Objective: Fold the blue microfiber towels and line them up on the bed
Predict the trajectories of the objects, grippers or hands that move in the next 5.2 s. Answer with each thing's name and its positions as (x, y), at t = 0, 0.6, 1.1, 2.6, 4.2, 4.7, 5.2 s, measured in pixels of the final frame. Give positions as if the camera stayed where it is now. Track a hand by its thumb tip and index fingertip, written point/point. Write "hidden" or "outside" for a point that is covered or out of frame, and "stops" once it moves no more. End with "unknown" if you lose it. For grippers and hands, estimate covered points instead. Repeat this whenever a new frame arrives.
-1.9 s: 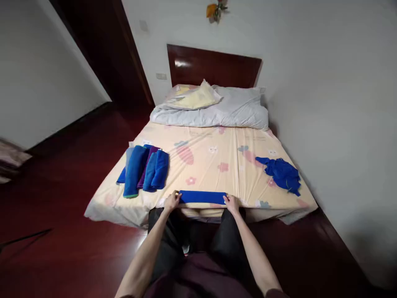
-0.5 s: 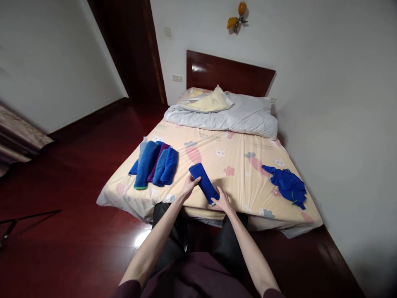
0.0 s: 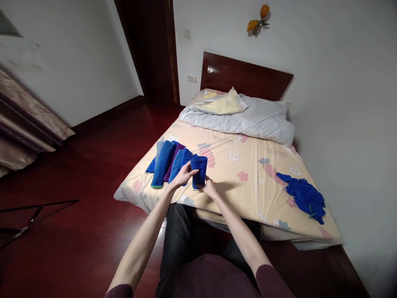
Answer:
blue microfiber towel: (199, 171) (193, 173) (193, 173) (190, 167) (188, 162) stops
blue microfiber towel: (303, 194) (303, 194) (303, 194) (303, 194) (302, 189) (312, 185) (279, 206)
left hand: (200, 172)/(200, 164) (191, 173)/(191, 165) (191, 174)/(191, 165) (193, 183)/(188, 169) unknown
right hand: (197, 185)/(200, 176) (189, 184)/(191, 178) (188, 184)/(190, 178) (192, 194)/(202, 178) (310, 199)/(310, 193) (339, 184)/(339, 183) (308, 208)/(307, 207)

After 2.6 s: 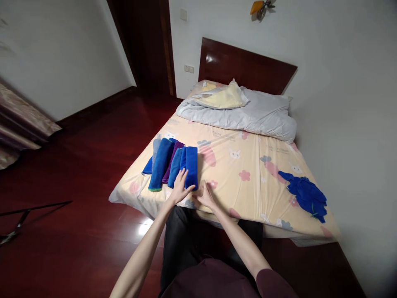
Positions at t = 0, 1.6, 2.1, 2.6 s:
blue microfiber towel: (305, 192) (307, 188) (323, 187) (289, 208)
right hand: (193, 196)/(203, 179) (314, 199)/(314, 193) (351, 188)/(350, 187) (320, 215)/(318, 213)

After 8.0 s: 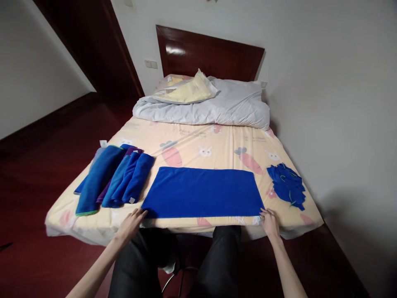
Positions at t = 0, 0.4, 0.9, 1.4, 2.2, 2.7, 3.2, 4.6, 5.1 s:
right hand: (263, 216)/(258, 214) (204, 200)/(200, 190) (242, 197)/(243, 190) (251, 199)/(254, 191) (249, 197)/(252, 190) (192, 182)/(193, 174) (244, 178)/(247, 173) (245, 231)/(246, 224) (209, 225)/(210, 219)

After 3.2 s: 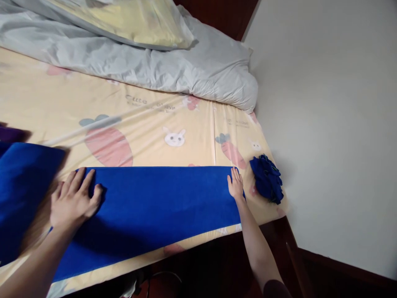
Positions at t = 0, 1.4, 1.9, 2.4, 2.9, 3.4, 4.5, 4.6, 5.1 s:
blue microfiber towel: (161, 209) (161, 209) (161, 209) (161, 209) (161, 209) (177, 203) (209, 292) outside hidden
left hand: (101, 186)/(94, 167) outside/(67, 278) outside/(43, 291) (73, 285)/(80, 262) (182, 188)/(185, 181) (187, 168)/(187, 166) (198, 184)/(185, 172) unknown
right hand: (229, 176)/(231, 169) (233, 256)/(231, 236) (185, 272)/(185, 251) (185, 249)/(183, 243) unknown

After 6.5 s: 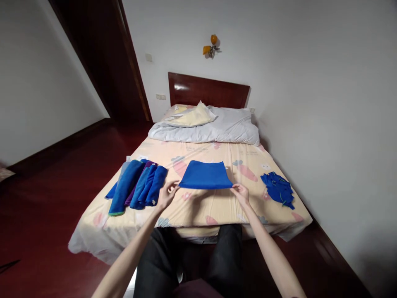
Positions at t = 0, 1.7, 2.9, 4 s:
blue microfiber towel: (205, 175) (203, 198) (202, 198) (202, 191)
left hand: (179, 187)/(178, 181) (188, 189)/(182, 190) (189, 175)/(188, 173) (199, 180)/(197, 174)
right hand: (230, 189)/(233, 188) (220, 193)/(227, 194) (218, 176)/(221, 175) (208, 180)/(210, 174)

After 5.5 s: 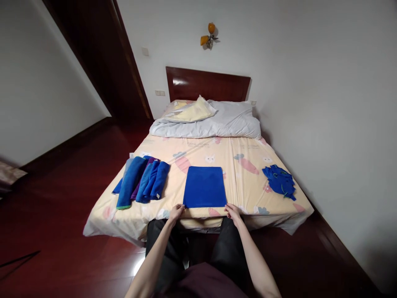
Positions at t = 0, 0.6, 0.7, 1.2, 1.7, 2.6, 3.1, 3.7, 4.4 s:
blue microfiber towel: (205, 186) (204, 190) (204, 190) (205, 187) (204, 192) (203, 193) stops

